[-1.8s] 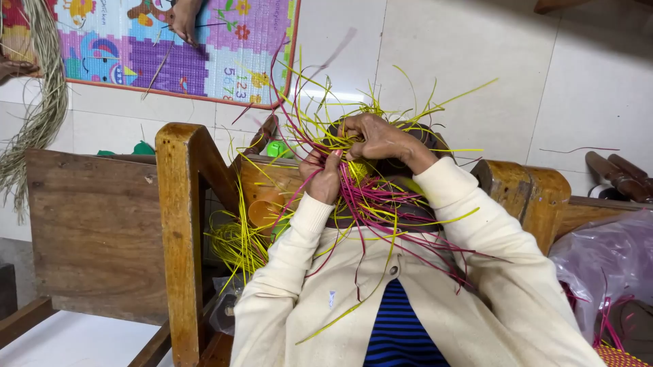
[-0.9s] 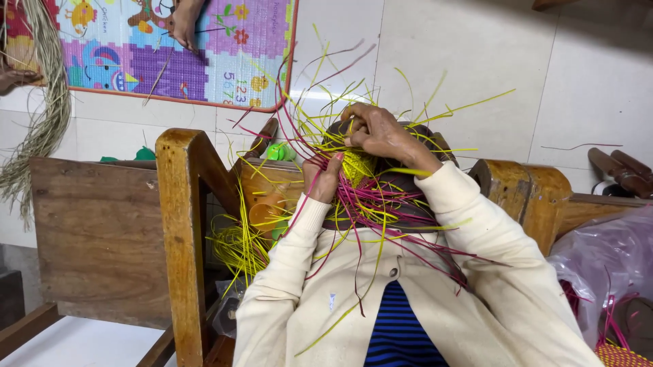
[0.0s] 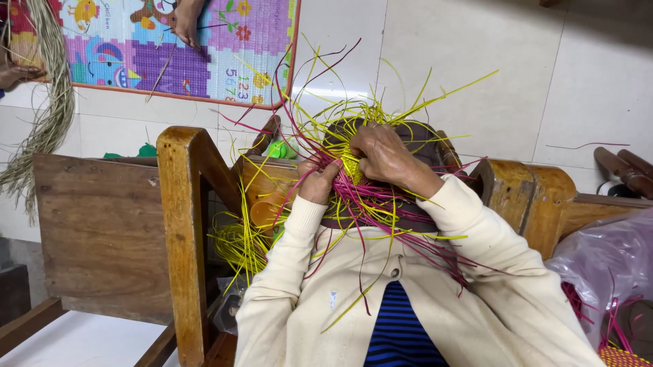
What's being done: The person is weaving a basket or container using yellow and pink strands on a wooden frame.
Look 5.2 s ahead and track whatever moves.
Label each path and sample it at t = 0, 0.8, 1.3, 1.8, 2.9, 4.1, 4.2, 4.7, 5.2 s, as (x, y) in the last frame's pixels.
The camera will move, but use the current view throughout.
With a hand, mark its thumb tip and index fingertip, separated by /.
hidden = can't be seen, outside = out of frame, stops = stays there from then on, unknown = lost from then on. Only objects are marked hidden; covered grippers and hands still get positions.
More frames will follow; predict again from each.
yellow and pink partly woven basket: (349, 168) (355, 172) (357, 166) (345, 169) (351, 174) (354, 185) stops
left hand: (340, 163)/(339, 164) (345, 160)/(349, 154) (345, 161)/(336, 154) (331, 161)/(333, 163) (335, 182)/(337, 180) (343, 172)/(349, 170) stops
right hand: (360, 160)/(354, 155) (350, 157)/(350, 160) (308, 234)/(306, 240) (349, 160)/(345, 157) (346, 184)/(322, 168) (345, 178)/(346, 180) (347, 178)/(349, 180) (347, 160)/(343, 161) (349, 169)/(345, 170)

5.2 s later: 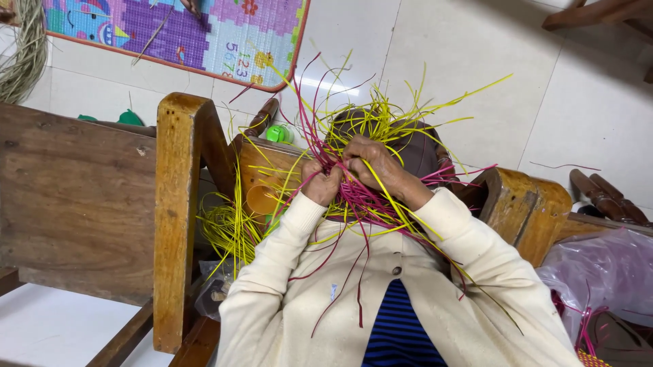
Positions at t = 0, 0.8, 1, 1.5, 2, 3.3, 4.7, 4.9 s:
left hand: (337, 167)/(341, 165) (346, 164)/(349, 166) (343, 164)/(345, 165) (343, 163)/(345, 162) (346, 166)/(350, 170) (353, 167)/(349, 172) (331, 174)/(334, 172) (333, 173)/(337, 173)
right hand: (348, 161)/(345, 162) (356, 148)/(354, 144) (349, 146)/(346, 143) (354, 164)/(354, 170) (362, 145)/(358, 150) (348, 218)/(348, 195) (352, 170)/(340, 158) (338, 173)/(334, 162)

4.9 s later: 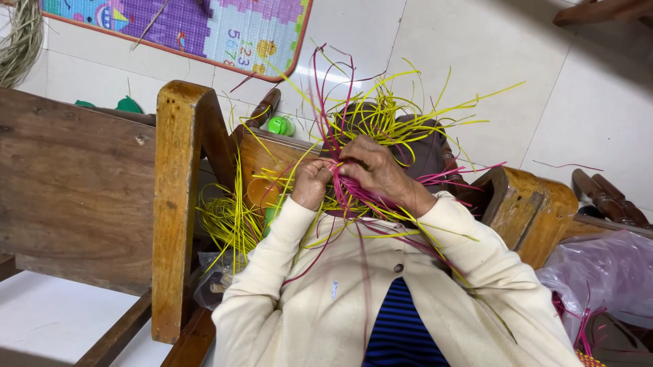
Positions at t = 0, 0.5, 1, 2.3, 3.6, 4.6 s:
left hand: (334, 167)/(338, 168) (334, 168)/(341, 172) (335, 170)/(342, 169) (338, 167)/(341, 162) (345, 162)/(350, 165) (349, 162)/(352, 163)
right hand: (341, 168)/(337, 157) (341, 159)/(337, 160) (345, 166)/(345, 169) (343, 168)/(348, 172) (353, 153)/(352, 159) (350, 150)/(350, 149)

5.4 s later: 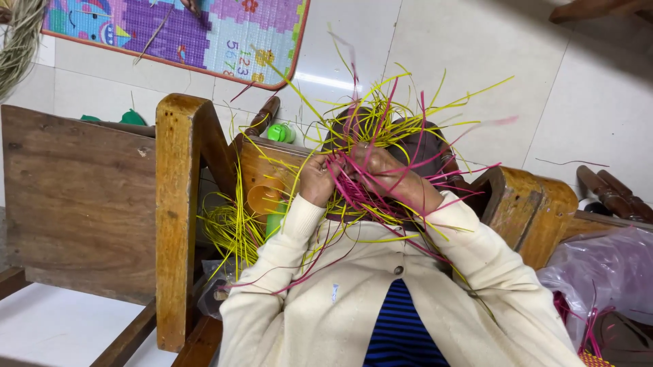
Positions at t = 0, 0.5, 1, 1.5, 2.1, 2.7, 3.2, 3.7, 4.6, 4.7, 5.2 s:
left hand: (341, 160)/(338, 160) (342, 159)/(342, 165) (353, 171)/(339, 167) (309, 124)/(313, 132) (342, 159)/(336, 156) (345, 166)/(345, 160) (351, 151)/(351, 143) (352, 166)/(344, 155) (350, 161)/(345, 172) (348, 161)/(346, 164) (341, 161)/(345, 160)
right hand: (350, 175)/(352, 177) (356, 175)/(358, 175) (337, 184)/(338, 179) (335, 249)/(342, 219) (347, 181)/(350, 176) (356, 159)/(348, 157) (340, 165)/(341, 168) (320, 209)/(314, 204) (353, 154)/(349, 154) (355, 157)/(350, 157) (350, 164)/(348, 167)

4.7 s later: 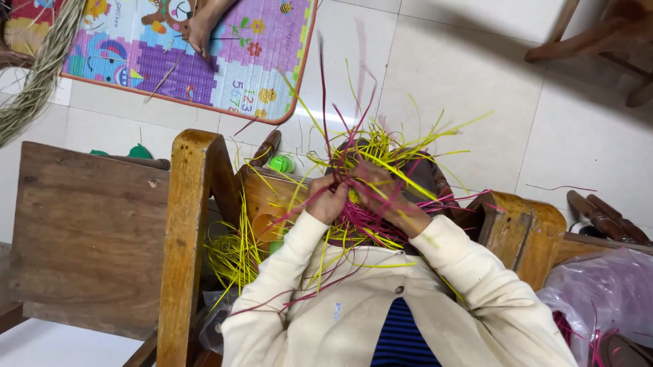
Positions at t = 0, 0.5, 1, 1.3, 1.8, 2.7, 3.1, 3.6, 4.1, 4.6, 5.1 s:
left hand: (346, 184)/(345, 188) (340, 185)/(343, 184) (348, 188)/(351, 184) (347, 189)/(351, 183) (351, 196)/(352, 187) (318, 150)/(316, 153) (324, 189)/(323, 191) (327, 191)/(330, 194) (330, 196)/(333, 193) (333, 197)/(338, 195) (334, 192)/(333, 191)
right hand: (353, 180)/(347, 180) (348, 186)/(346, 189) (352, 175)/(352, 180) (348, 181)/(352, 181) (352, 174)/(357, 180) (352, 237)/(360, 222) (345, 216)/(358, 212) (353, 187)/(331, 166) (338, 187)/(334, 186) stops

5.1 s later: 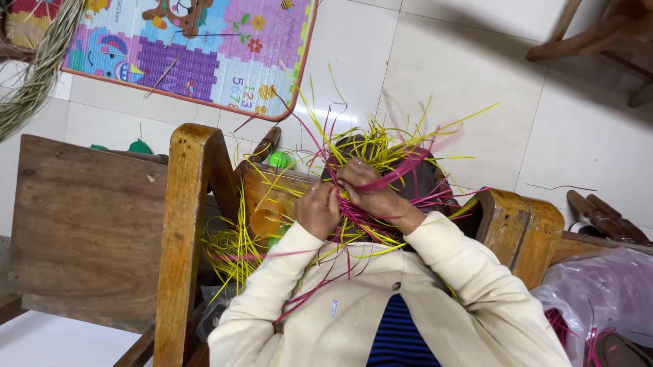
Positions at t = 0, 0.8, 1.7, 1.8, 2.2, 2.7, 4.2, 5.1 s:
left hand: (335, 190)/(334, 189) (331, 187)/(337, 182) (338, 186)/(339, 183) (335, 187)/(341, 184) (341, 189)/(340, 190) (334, 179)/(338, 182) (345, 180)/(351, 183) (331, 161)/(330, 183)
right hand: (340, 180)/(336, 181) (339, 182)/(335, 179) (344, 180)/(343, 177) (341, 181)/(340, 178) (343, 175)/(341, 174) (344, 184)/(343, 183) (355, 173)/(355, 175) (355, 248)/(359, 234)

